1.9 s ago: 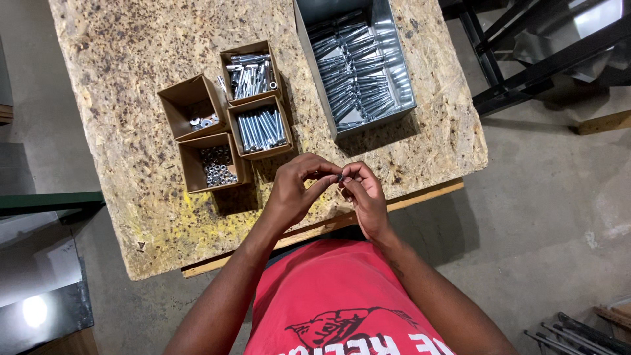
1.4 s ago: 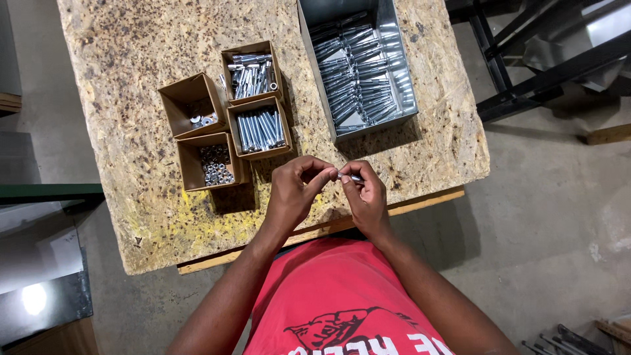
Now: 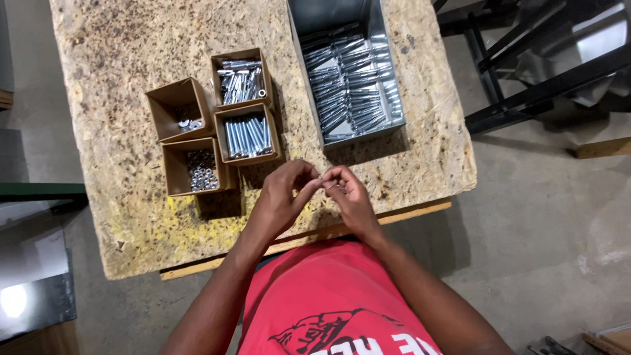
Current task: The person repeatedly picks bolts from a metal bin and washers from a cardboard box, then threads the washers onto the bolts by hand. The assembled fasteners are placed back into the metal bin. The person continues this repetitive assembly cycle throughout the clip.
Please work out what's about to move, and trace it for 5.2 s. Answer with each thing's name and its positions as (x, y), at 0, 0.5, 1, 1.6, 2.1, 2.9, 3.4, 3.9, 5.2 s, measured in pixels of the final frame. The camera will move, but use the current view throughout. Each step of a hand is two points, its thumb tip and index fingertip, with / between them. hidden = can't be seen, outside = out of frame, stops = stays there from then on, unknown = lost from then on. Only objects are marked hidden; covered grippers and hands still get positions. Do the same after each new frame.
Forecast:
steel anchor bolt with sleeve, washer and nut: (333, 184) (328, 181) (330, 143) (326, 46) hidden hidden hidden hidden hidden
left hand: (319, 182)/(317, 178) (308, 183)/(312, 179) (288, 189)/(295, 178) (257, 201)/(259, 189) (240, 209)/(241, 200) (248, 154)/(238, 150) (245, 135)/(247, 141) (247, 132)/(242, 134) (270, 98)/(265, 93)
right hand: (325, 183)/(323, 177) (325, 182)/(322, 183) (335, 149)/(329, 151) (326, 51)/(325, 40) (325, 40)/(319, 42) (312, 67)/(312, 61) (292, 138)/(292, 132) (276, 152)/(274, 142) (292, 168)/(285, 160)

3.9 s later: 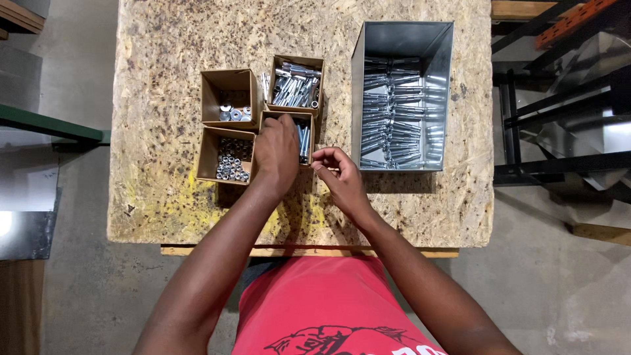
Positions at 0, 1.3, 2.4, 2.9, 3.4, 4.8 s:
steel bolt: hidden (326, 190) (307, 159) (287, 176) (288, 175) (280, 186)
slotted metal sleeve: hidden hidden (287, 125) (281, 160) (289, 171) (280, 185)
left hand: (286, 134)/(282, 135) (318, 108)/(314, 102) (272, 113)/(283, 111) (258, 140)/(267, 136) (243, 103)/(240, 96) (252, 99)/(254, 93)
right hand: (314, 164)/(314, 154) (324, 184)/(317, 173) (306, 171)/(312, 152) (303, 169)/(291, 155) (286, 185)/(290, 173) (282, 189)/(283, 181)

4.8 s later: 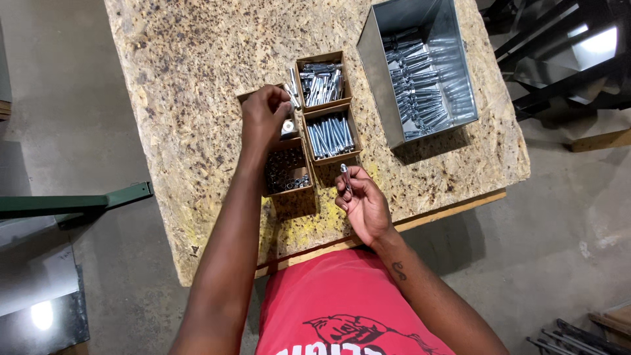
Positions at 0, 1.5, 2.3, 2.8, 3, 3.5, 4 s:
steel bolt: (346, 179) (353, 207) (354, 207) (382, 199) (388, 194) (402, 189) (410, 186)
flat metal washer: hidden (352, 199) (352, 199) (378, 194) (384, 189) (398, 184) (405, 182)
small hex nut: hidden hidden (346, 198) (386, 196) (394, 192) (410, 185) (419, 181)
left hand: (291, 108)/(291, 102) (295, 167)/(297, 167) (342, 201)/(343, 195) (386, 193)/(386, 189) (393, 187)/(395, 184) (406, 182)/(411, 177) (421, 184)/(421, 175)
right hand: (350, 182)/(347, 174) (359, 201)/(354, 195) (360, 200)/(357, 195) (384, 192)/(384, 190) (390, 190)/(390, 186) (403, 183)/(402, 182) (410, 180)/(409, 179)

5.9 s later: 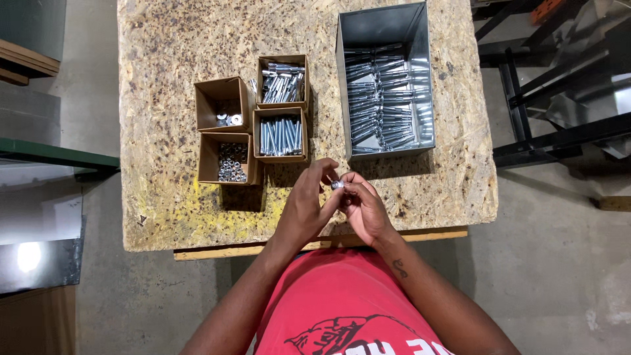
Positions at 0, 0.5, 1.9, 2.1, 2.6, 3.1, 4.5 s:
steel bolt: (342, 189) (343, 188) (337, 188) (339, 195) (368, 65) (353, 69) hidden
left hand: (340, 191)/(336, 165) (334, 183)/(338, 160) (333, 182)/(333, 178) (335, 187)/(336, 182) (297, 190)/(302, 185) (295, 195)/(300, 193) (279, 146)/(272, 127)
right hand: (344, 183)/(342, 183) (344, 181)/(341, 179) (341, 182)/(333, 194) (341, 189)/(336, 206) (374, 70)/(369, 68) (354, 72)/(354, 64) (314, 155)/(307, 150)

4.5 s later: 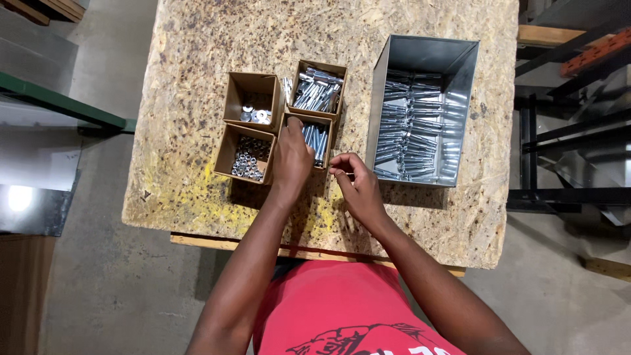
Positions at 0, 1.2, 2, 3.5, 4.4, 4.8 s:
steel bolt: hidden (352, 167) (352, 160) (347, 177) (324, 184) (316, 194)
slotted metal sleeve: hidden hidden (314, 156) (348, 177) hidden hidden
flat metal washer: hidden hidden hidden hidden (322, 179) (314, 189)
left hand: (302, 149)/(300, 130) (324, 96)/(325, 94) (337, 161)/(336, 149) (262, 104)/(261, 107) (299, 157)/(300, 155) (250, 158)/(254, 158)
right hand: (339, 168)/(332, 162) (354, 179)/(343, 173) (361, 165)/(355, 157) (356, 176)/(349, 172) (333, 181)/(328, 180) (325, 189)/(321, 187)

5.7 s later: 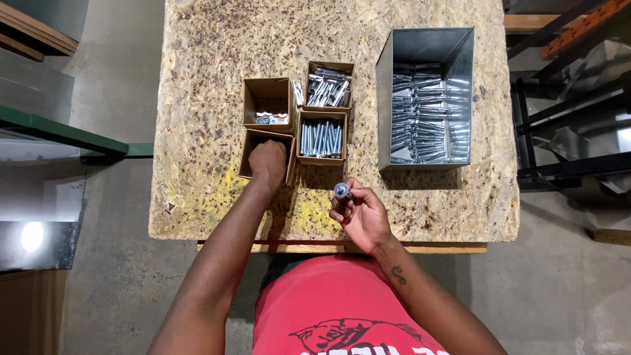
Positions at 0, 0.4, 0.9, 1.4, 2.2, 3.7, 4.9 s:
steel bolt: (343, 195) (354, 199) (370, 195) (361, 204) (371, 231) hidden (413, 203)
flat metal washer: (341, 190) (353, 194) (367, 190) (356, 202) hidden hidden hidden
small hex nut: hidden hidden (297, 150) (357, 206) hidden hidden hidden
left hand: (273, 161)/(277, 164) (269, 158)/(273, 162) (299, 152)/(290, 150) (361, 209)/(352, 199) (365, 239)/(355, 231) (434, 196)/(434, 193) (424, 199)/(419, 190)
right hand: (352, 192)/(349, 190) (362, 195)/(359, 194) (379, 191)/(375, 190) (368, 200)/(364, 197) (380, 230)/(377, 224) (419, 195)/(407, 182) (420, 206)/(413, 197)

